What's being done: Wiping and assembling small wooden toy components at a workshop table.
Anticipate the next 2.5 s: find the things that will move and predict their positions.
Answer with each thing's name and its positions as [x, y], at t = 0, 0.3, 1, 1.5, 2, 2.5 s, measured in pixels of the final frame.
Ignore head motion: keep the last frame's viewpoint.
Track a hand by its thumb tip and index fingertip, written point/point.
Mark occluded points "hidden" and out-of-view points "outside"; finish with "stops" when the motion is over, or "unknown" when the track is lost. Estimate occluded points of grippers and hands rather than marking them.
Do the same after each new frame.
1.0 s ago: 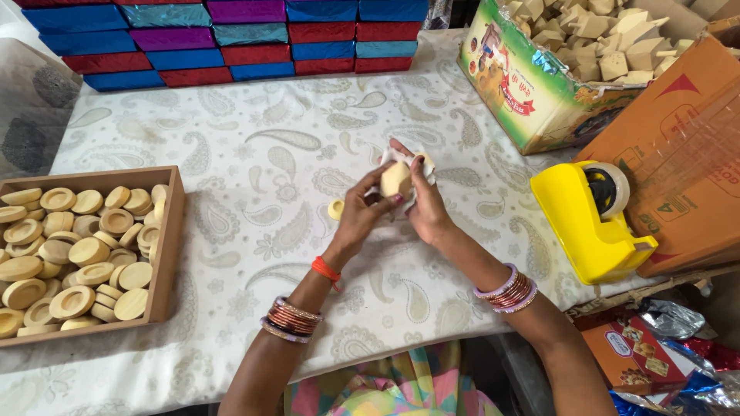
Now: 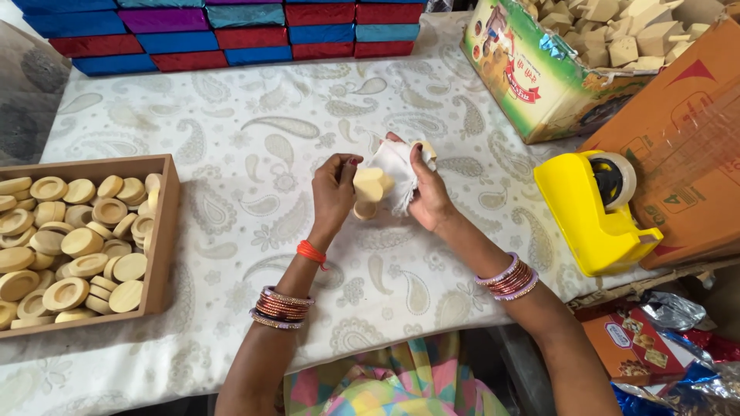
white wiping cloth: [394, 173] [398, 168] [404, 162] [356, 160] [360, 174] [376, 170]
pale faceted wooden block: [371, 184] [360, 195] stops
pale faceted wooden block: [428, 151] [425, 153] [420, 157] [416, 159] [435, 122] [393, 140]
left hand: [352, 158]/[361, 161] [348, 162]/[349, 152] [391, 177]/[386, 179] [346, 157]/[354, 154] [358, 161]/[363, 160] [375, 177]/[394, 168]
right hand: [419, 144]/[386, 137] [430, 141]/[401, 128] [403, 159]/[391, 138] [422, 143]/[431, 115] [434, 138]/[444, 105] [390, 160]/[395, 124]

